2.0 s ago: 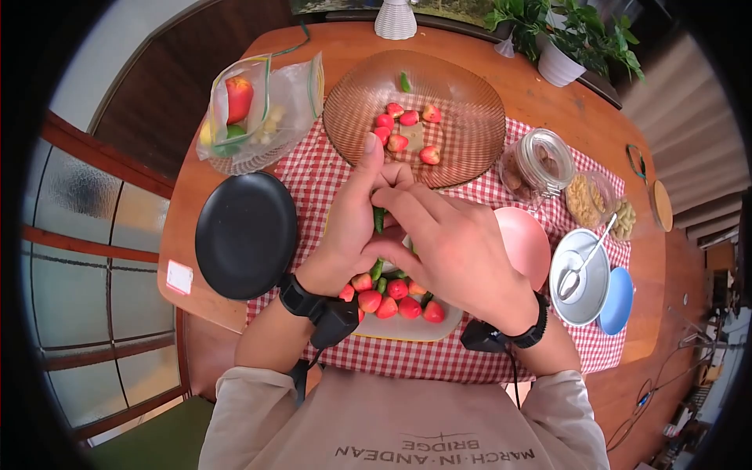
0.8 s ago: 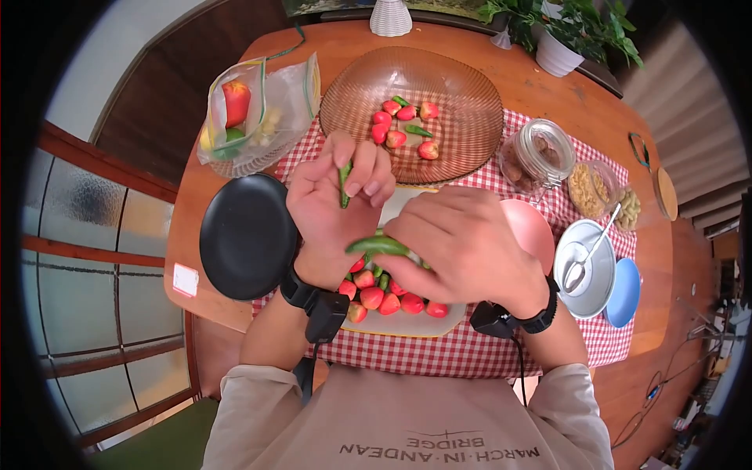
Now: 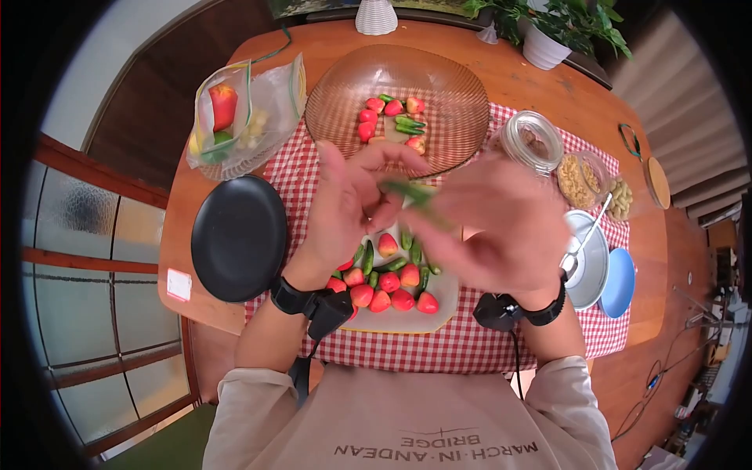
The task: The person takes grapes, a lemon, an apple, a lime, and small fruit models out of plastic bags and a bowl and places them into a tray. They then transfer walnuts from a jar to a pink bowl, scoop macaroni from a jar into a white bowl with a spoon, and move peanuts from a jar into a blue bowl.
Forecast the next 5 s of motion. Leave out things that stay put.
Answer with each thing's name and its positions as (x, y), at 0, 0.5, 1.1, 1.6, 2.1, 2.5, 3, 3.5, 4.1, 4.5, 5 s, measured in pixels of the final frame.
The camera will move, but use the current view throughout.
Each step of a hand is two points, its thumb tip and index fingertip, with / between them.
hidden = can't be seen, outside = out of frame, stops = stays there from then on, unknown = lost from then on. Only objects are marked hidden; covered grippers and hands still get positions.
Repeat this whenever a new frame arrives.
small green pepper model: (409, 192) (397, 99) stops
handful of small fruit and pepper models: (385, 276) (411, 278) (383, 266) (380, 273) (387, 248) (384, 242) (390, 272) (394, 248) (371, 235) (367, 245) (352, 235)
small red fruit model: hidden hidden hidden hidden hidden hidden hidden hidden (421, 236) (414, 246) (407, 220)
left hand: (310, 136)/(413, 166) (392, 311)/(437, 251) (394, 253)/(408, 228) (359, 303)/(403, 220) (384, 243)/(401, 201) (374, 237)/(393, 206) (374, 282)/(388, 236) (388, 249)/(388, 225) (386, 215)/(394, 206) (377, 217)/(387, 215) (355, 186)/(375, 187)
right hand: (408, 218)/(411, 190) (443, 137)/(452, 120) (430, 246)/(438, 237) (397, 298)/(378, 255) (400, 259)/(390, 225) (398, 251)/(398, 222) (398, 295)/(382, 228) (404, 262)/(390, 209) (403, 253)/(417, 227) (399, 267)/(413, 232) (383, 232)/(401, 205)

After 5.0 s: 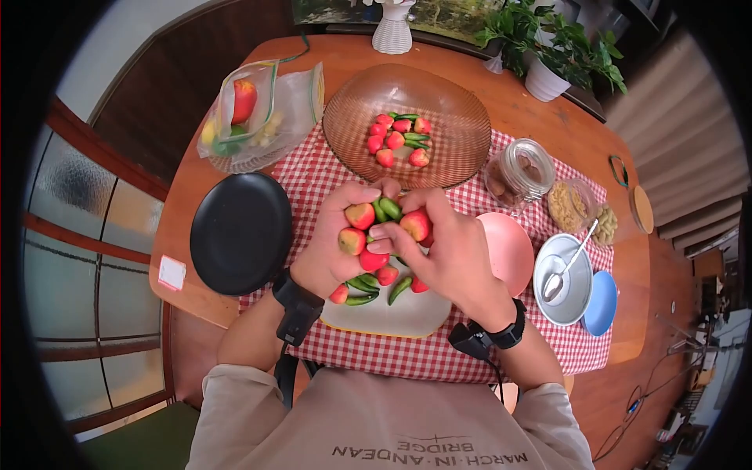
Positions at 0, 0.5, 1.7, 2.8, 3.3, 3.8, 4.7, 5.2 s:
handful of small fruit and pepper models: (370, 229) (366, 240) (353, 238) (351, 233) (354, 238) (362, 225) (368, 242) (359, 240)
small red fruit model: (415, 224) (512, 219) (451, 159) hidden hidden hidden hidden hidden
small green pepper model: (390, 208) (481, 161) hidden hidden hidden hidden hidden hidden
small green pepper model: hidden hidden hidden (497, 175) (418, 154) (362, 145) stops
small red fruit model: hidden hidden (349, 225) (346, 221) (351, 226) (363, 211) (433, 148) (398, 160)
small green pepper model: hidden (385, 224) (367, 221) (366, 216) (369, 222) (375, 230) (385, 245) (379, 239)
left hand: (369, 190)/(387, 193) (381, 201)/(393, 215) (364, 190)/(375, 214) (359, 189)/(372, 210) (361, 185)/(378, 210) (351, 188)/(373, 185) (375, 198)/(403, 224) (366, 192)/(393, 212)
right hand: (392, 234)/(411, 211) (449, 189)/(469, 174) (436, 175)/(426, 144) (464, 208)/(488, 212) (399, 189)/(396, 159) (346, 252)/(346, 222) (423, 178)/(412, 136) (394, 250)/(389, 226)

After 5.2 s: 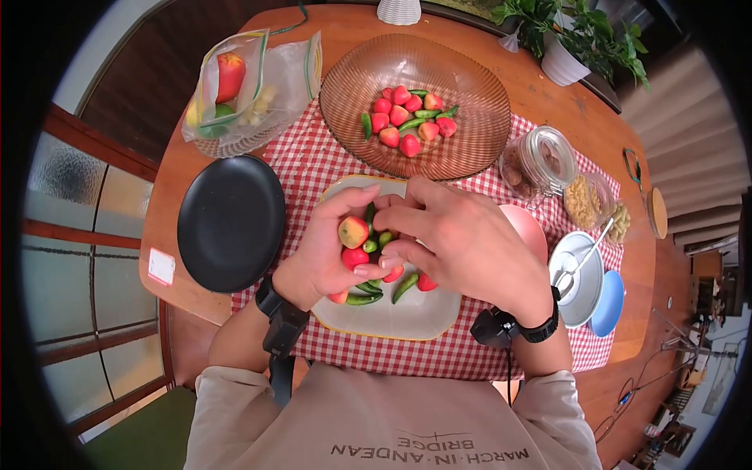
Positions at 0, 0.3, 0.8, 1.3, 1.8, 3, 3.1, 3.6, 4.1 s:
handful of small fruit and pepper models: (362, 239) (365, 244) (368, 243) (367, 252) (365, 255) (365, 256) (366, 254) (364, 239) (352, 234)
small green pepper model: (385, 240) (394, 246) (448, 140) (448, 140) (448, 140) (448, 140) hidden hidden hidden
small red-yellow fruit model: (388, 232) (385, 234) (393, 236) (421, 221) (429, 145) stops
small green pepper model: (369, 215) (374, 222) (375, 220) (383, 233) (393, 238) (425, 161) stops
small red-yellow fruit model: (353, 231) (356, 237) (360, 236) (365, 242) (361, 245) (418, 215) (448, 163) (372, 95) (372, 95)
small red fruit model: hidden hidden hidden hidden hidden (353, 260) (354, 259) (353, 245) (344, 237)
left hand: (370, 183)/(401, 207) (376, 190)/(403, 217) (374, 189)/(408, 215) (387, 211)/(424, 223) (377, 221)/(418, 237) (382, 214)/(419, 212) (374, 238)/(420, 211) (378, 211)/(398, 182) (364, 182)/(391, 159)
right hand: (403, 255)/(397, 226) (411, 251)/(406, 233) (406, 225)/(412, 185) (418, 251)/(419, 216) (421, 243)/(407, 221) (431, 238)/(419, 208) (458, 188)/(445, 151) (425, 223)/(417, 186) (384, 249)/(387, 213)

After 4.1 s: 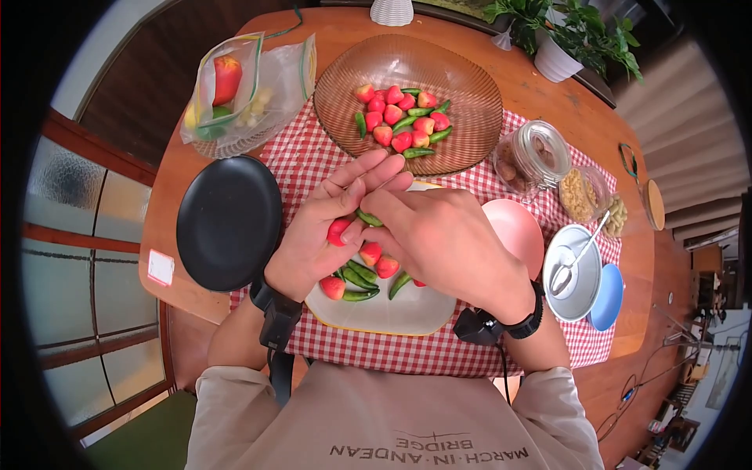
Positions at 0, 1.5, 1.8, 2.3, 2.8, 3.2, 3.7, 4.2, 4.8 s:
small red fruit model: (338, 231) (445, 124) (389, 148) (389, 148) (389, 148) (389, 148) (389, 148) (389, 148) hidden
small green pepper model: (416, 255) (416, 255) (416, 255) (403, 254) (428, 225) (421, 136) hidden hidden hidden
small red fruit model: (421, 276) (421, 276) (421, 276) (421, 276) (421, 276) (421, 276) (407, 271) (412, 260) (436, 145)
left hand: (357, 177)/(383, 154) (392, 271)/(414, 213) (375, 296)/(404, 245) (385, 263)/(391, 241) (394, 287)/(401, 247) (387, 299)/(402, 255) (386, 285)/(385, 263) (386, 260)/(388, 246) (386, 249)/(402, 234)
right hand: (378, 242)/(379, 206) (449, 167)/(478, 111) (428, 295)/(416, 257) (417, 265)/(402, 245) (436, 252)/(441, 233) (440, 243)/(449, 215) (421, 281)/(414, 261) (410, 270)/(413, 253) (445, 216)/(448, 170)

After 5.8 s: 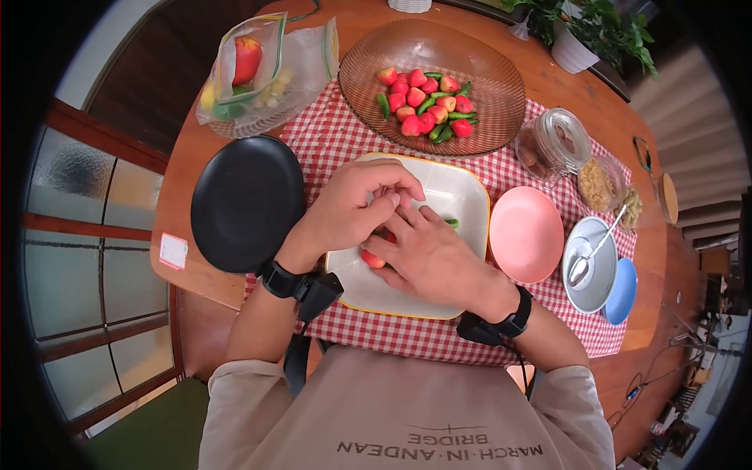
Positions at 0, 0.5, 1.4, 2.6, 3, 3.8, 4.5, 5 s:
small red fruit model: (372, 257) (391, 250) (459, 129) (459, 129) (459, 129) (459, 129) hidden hidden
small red-yellow fruit model: hidden hidden (400, 214) (409, 218) (414, 271) (454, 176) (455, 136) (455, 136)
small green pepper model: hidden hidden hidden (449, 217) (449, 217) (449, 217) (436, 221) (484, 117)
left hand: (392, 203)/(413, 199) (399, 195)/(413, 193) (405, 222)/(414, 209) (371, 165)/(362, 175) (374, 167)/(366, 171) stops
right hand: (382, 271)/(372, 248) (398, 266)/(392, 235) (439, 248)/(444, 232) (433, 213)/(440, 186) (417, 237)/(418, 216) (431, 199)/(428, 151) (449, 232)/(452, 213) (478, 171)/(488, 129)

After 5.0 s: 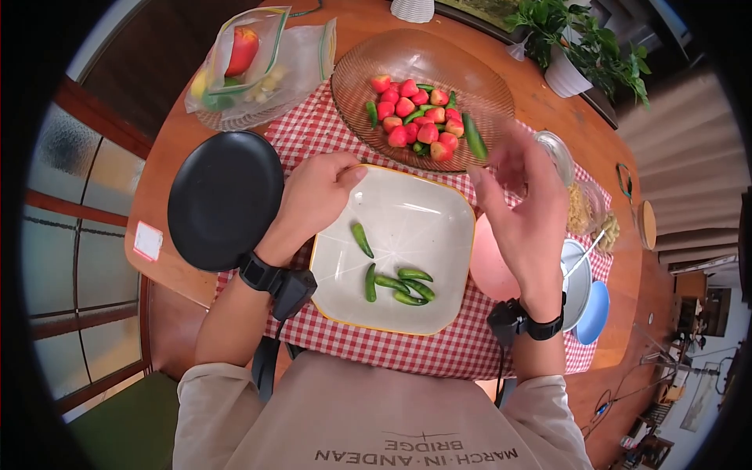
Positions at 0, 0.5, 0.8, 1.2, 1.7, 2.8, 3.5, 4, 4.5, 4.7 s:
small green pepper model: (362, 240) (364, 230) (380, 224) (382, 232) (431, 141) (404, 116) stops
small green pepper model: (415, 274) (415, 274) (415, 274) (415, 274) (415, 274) (430, 116) (420, 113) stops
small green pepper model: (370, 282) (370, 282) (370, 282) (370, 282) (370, 282) (370, 282) (368, 283) (416, 257) (422, 209) (469, 145)
right hand: (462, 189)/(476, 148) (391, 265)/(366, 239) (392, 259)/(383, 240) (393, 247)/(390, 228) (439, 189)/(452, 146) (444, 188)/(450, 141) (400, 275)/(379, 267) (423, 264)/(423, 248) (439, 211)/(423, 190) (476, 168)/(482, 119)

